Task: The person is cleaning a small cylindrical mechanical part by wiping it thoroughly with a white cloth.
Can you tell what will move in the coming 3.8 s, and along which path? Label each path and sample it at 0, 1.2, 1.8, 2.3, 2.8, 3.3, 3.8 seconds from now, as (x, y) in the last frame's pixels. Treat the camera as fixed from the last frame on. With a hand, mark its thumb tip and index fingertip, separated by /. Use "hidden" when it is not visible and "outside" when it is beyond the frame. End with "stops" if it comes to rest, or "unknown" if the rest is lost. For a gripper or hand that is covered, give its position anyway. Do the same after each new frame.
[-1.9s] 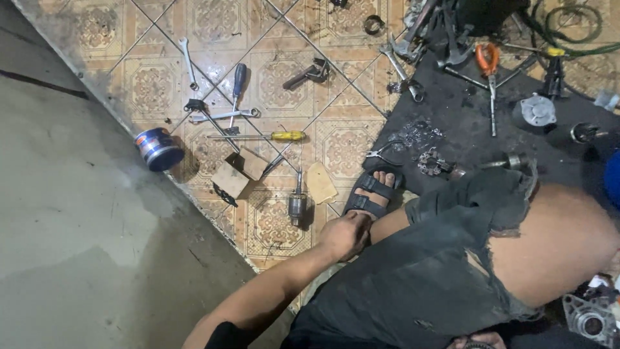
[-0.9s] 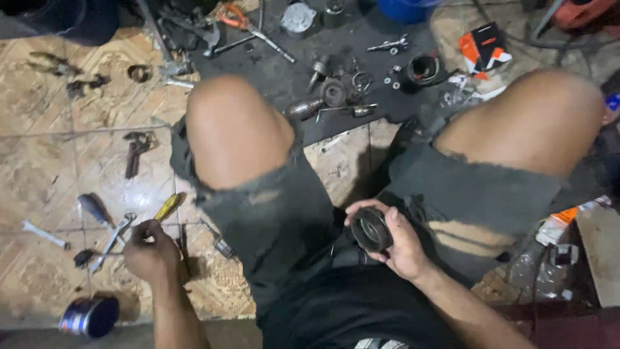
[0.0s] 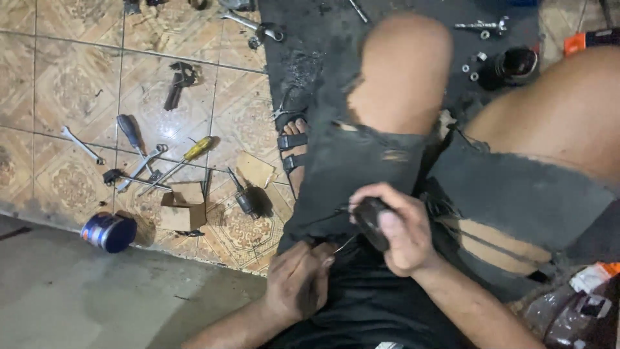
thin metal pick: (344, 244) (351, 237) (352, 233) (356, 236) (343, 233) (329, 230) (361, 242)
left hand: (324, 259)/(331, 253) (344, 246)/(336, 257) (344, 242)/(333, 254) (344, 248)/(346, 245) (284, 219)/(286, 200) (321, 247)/(319, 235) (350, 256)/(354, 246)
right hand: (382, 217)/(356, 201) (380, 204)/(347, 208) (372, 202)/(345, 210) (377, 199)/(346, 209) (401, 201)/(364, 203) (404, 201)/(365, 201) (389, 210)/(358, 208)

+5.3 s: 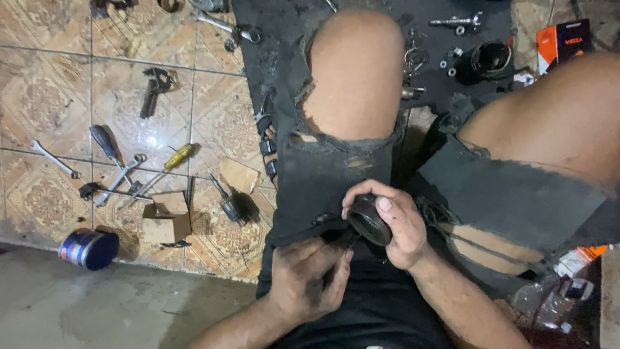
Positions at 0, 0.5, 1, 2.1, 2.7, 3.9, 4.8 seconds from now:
dark cylindrical ring gear: (369, 221) (369, 219) (370, 218) (372, 220) (372, 218) (380, 216) (395, 227)
left hand: (345, 254)/(344, 259) (345, 254)/(349, 251) (346, 250)/(343, 251) (351, 254)/(349, 259) (354, 247)/(350, 247) (269, 217)/(271, 207) (175, 87)/(185, 88)
right hand: (381, 204)/(347, 203) (380, 199)/(346, 204) (381, 198)/(346, 202) (389, 203)/(346, 202) (390, 198)/(348, 198) (398, 193)/(357, 195) (418, 202)/(374, 205)

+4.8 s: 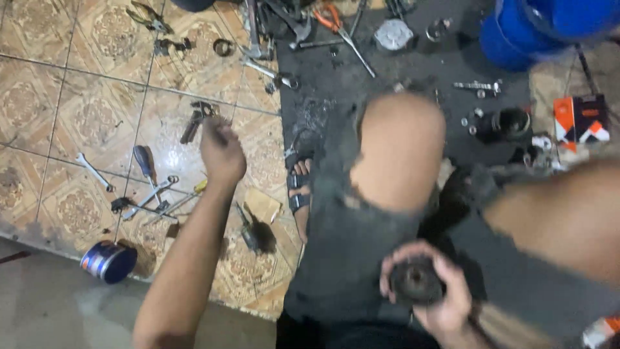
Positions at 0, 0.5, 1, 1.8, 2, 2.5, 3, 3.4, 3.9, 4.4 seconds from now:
dark cylindrical ring gear: (417, 281) (420, 279) (423, 277) (425, 264) (414, 262) (427, 263) (409, 269) (386, 248) (393, 245) (398, 238)
thin metal pick: hidden hidden hidden hidden hidden hidden hidden (334, 248) (328, 189) hidden
stained white cloth: hidden hidden hidden (398, 231) (387, 226) (362, 222) (368, 219) (347, 224) stops
long dark grey rag: hidden outside (236, 29) (248, 140) stops
left hand: (222, 127)/(229, 128) (282, 46)/(279, 57) (220, 114)/(220, 121) (328, 278)/(337, 259) (327, 275)/(344, 254) (316, 203)/(319, 193) (343, 251)/(358, 200) (330, 259)/(334, 239) (318, 205)/(322, 212) (355, 273)/(354, 270)

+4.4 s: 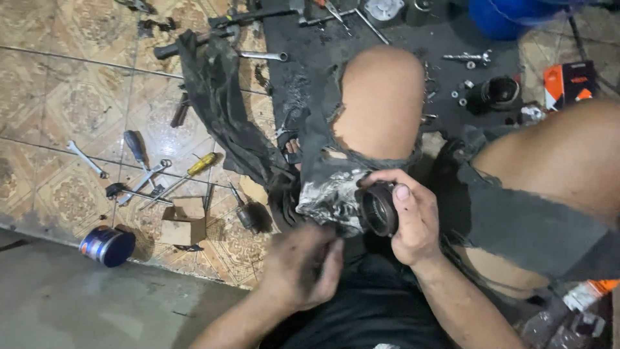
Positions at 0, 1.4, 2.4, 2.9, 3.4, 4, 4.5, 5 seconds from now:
dark cylindrical ring gear: (379, 208) (391, 229) (380, 226) (363, 219) (363, 214) (363, 211) (366, 209) (369, 208)
thin metal pick: hidden (333, 176) (341, 227) (315, 213) (325, 215) (338, 218) (350, 220) hidden
left hand: (337, 243)/(336, 240) (320, 193)/(322, 182) (328, 235)/(326, 223) (305, 221)/(303, 218) (325, 236)/(324, 232) (330, 234)/(331, 224) (338, 232)/(335, 219) (274, 204)/(281, 210)
right hand: (400, 189)/(368, 183) (404, 206)/(366, 195) (419, 202)/(376, 192) (395, 196)/(357, 190) (390, 192)/(354, 188) (375, 192)/(349, 186) (384, 184)/(354, 182) (390, 177)/(356, 184)

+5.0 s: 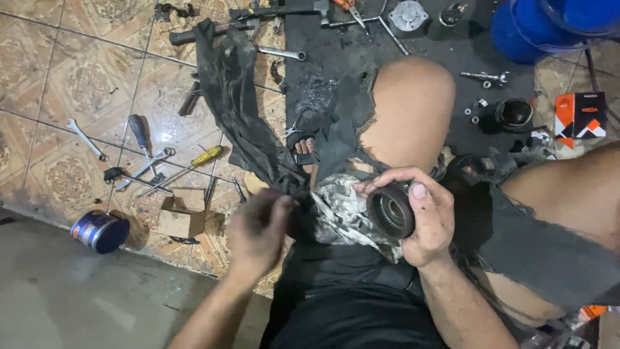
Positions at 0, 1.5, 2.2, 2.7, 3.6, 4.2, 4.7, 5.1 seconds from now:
left hand: (287, 199)/(291, 205) (356, 219)/(354, 217) (360, 223)/(360, 213) (330, 219)/(328, 209) (351, 229)/(353, 218) (356, 217)/(354, 213) (359, 219)/(361, 219) (356, 230)/(357, 219)
right hand: (416, 183)/(377, 186) (407, 189)/(376, 183) (406, 187)/(377, 179) (413, 188)/(379, 183) (400, 185)/(371, 182) (400, 175)/(369, 178) (397, 178)/(369, 178) (393, 182)/(365, 182)

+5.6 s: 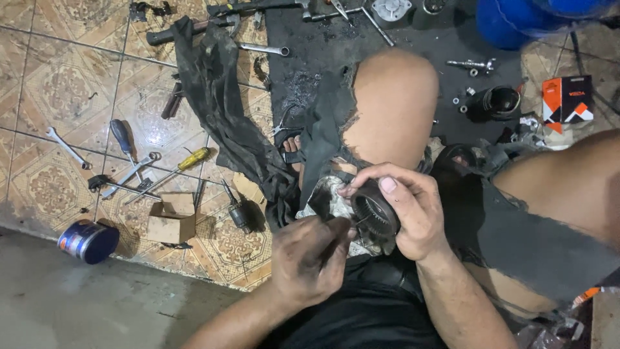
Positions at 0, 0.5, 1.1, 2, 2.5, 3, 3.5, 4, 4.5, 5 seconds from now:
left hand: (348, 237)/(352, 225) (350, 233)/(351, 224) (349, 232)/(349, 220) (335, 233)/(335, 224) (345, 233)/(348, 216) (348, 228)/(347, 226) (356, 228)/(355, 223) (354, 234)/(353, 226) (352, 233)/(353, 224) (357, 241)/(357, 230)
right hand: (386, 184)/(358, 184) (384, 186)/(356, 186) (386, 180)/(357, 183) (368, 205)/(360, 174) (390, 186)/(366, 177) (385, 189)/(364, 177) (386, 191)/(363, 179) (383, 196)/(362, 181) stops

